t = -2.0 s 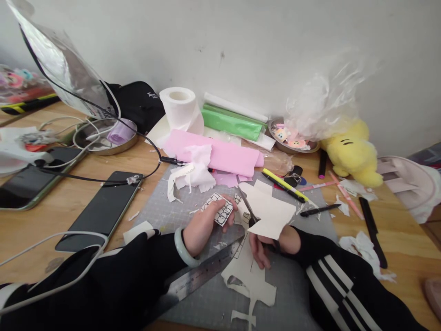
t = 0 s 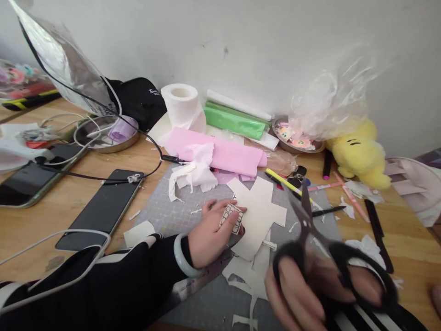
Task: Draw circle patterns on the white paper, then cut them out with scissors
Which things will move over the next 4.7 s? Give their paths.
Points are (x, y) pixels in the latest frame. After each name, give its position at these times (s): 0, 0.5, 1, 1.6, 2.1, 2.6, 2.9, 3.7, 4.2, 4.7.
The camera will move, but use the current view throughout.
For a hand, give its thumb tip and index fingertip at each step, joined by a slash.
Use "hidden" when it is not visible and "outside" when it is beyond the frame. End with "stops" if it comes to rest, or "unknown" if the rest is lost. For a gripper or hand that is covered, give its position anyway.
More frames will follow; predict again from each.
black-handled scissors: (314, 241) (253, 226) (252, 228) (251, 234) stops
small paper with drawn circles: (232, 218) (220, 200) (223, 203) (226, 207) (226, 207) (226, 207) (226, 207) (226, 207) (222, 204) (221, 201)
left hand: (237, 211)/(251, 218) (225, 191)/(230, 218) (231, 193)/(233, 224) (237, 200)/(237, 226) (239, 202)/(238, 228) (238, 201)/(237, 228) (238, 202)/(236, 228) (238, 201)/(237, 228) (232, 198)/(234, 220) (232, 197)/(231, 218)
right hand: (329, 264)/(303, 310) (257, 235)/(251, 258) (259, 248)/(249, 261) (255, 251)/(249, 263) (255, 252)/(252, 261) (250, 251)/(255, 259) (252, 251)/(255, 258) (252, 252)/(256, 257) (252, 254)/(256, 259) (252, 257)/(255, 260)

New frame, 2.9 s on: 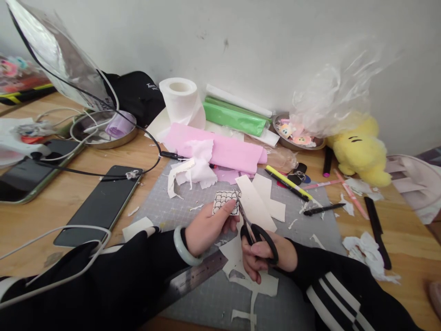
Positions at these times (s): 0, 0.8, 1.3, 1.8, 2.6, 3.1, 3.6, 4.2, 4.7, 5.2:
small paper with drawn circles: (225, 203) (225, 203) (222, 200) (221, 197) (234, 208) (234, 207) (232, 205) (229, 204) (226, 201) (229, 195)
left hand: (237, 198)/(236, 224) (237, 198)/(236, 224) (232, 194)/(233, 217) (231, 194)/(231, 214) (244, 207)/(235, 221) (246, 208)/(235, 221) (238, 201)/(232, 218) (238, 201)/(229, 216) (230, 196)/(226, 210) (219, 190)/(233, 207)
right hand: (251, 248)/(254, 254) (251, 249)/(255, 253) (251, 251)/(255, 255) (252, 253)/(255, 256) (251, 245)/(258, 255) (254, 229)/(256, 251) (252, 231)/(257, 251) (256, 224)/(261, 248) stops

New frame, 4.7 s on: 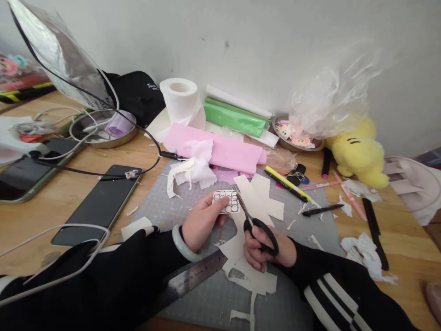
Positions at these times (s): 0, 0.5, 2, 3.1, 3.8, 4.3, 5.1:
left hand: (229, 196)/(225, 211) (219, 190)/(233, 207) (232, 196)/(235, 216) (239, 202)/(240, 222) (240, 204)/(235, 228) (232, 196)/(230, 221) (235, 202)/(233, 227)
right hand: (253, 224)/(259, 248) (252, 223)/(258, 246) (268, 222)/(260, 250) (258, 237)/(256, 251) (256, 236)/(258, 252) (268, 228)/(261, 252) (260, 229)/(258, 252)

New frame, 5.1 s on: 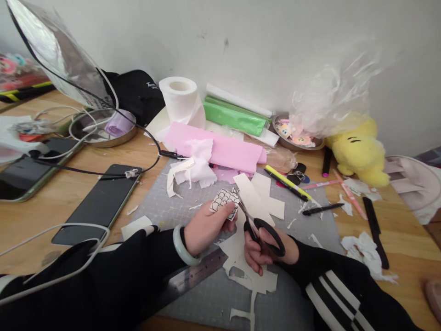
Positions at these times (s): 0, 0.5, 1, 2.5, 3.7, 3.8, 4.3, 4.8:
small paper with drawn circles: (225, 202) (224, 202) (223, 201) (223, 192) (226, 189) (227, 189) (226, 190) (228, 193)
left hand: (235, 201)/(233, 226) (235, 200)/(233, 226) (233, 199)/(232, 224) (232, 191)/(230, 209) (224, 185)/(225, 213) (221, 184)/(225, 212) (228, 193)/(226, 211) (231, 195)/(230, 214)
right hand: (260, 228)/(258, 251) (257, 229)/(257, 250) (255, 231)/(258, 250) (251, 235)/(257, 250) (249, 240)/(259, 256) (248, 241)/(259, 257) (254, 235)/(263, 252) (254, 234)/(261, 252)

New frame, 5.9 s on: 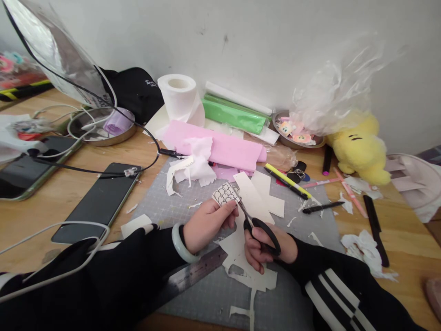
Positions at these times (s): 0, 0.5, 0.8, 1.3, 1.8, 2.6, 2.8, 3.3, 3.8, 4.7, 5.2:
left hand: (239, 200)/(237, 220) (238, 198)/(237, 220) (237, 199)/(231, 225) (238, 198)/(231, 227) (238, 196)/(232, 226) (235, 197)/(232, 223) (235, 197)/(233, 223) (239, 196)/(235, 220) (238, 196)/(235, 219) (240, 200)/(233, 227) (240, 201)/(235, 226)

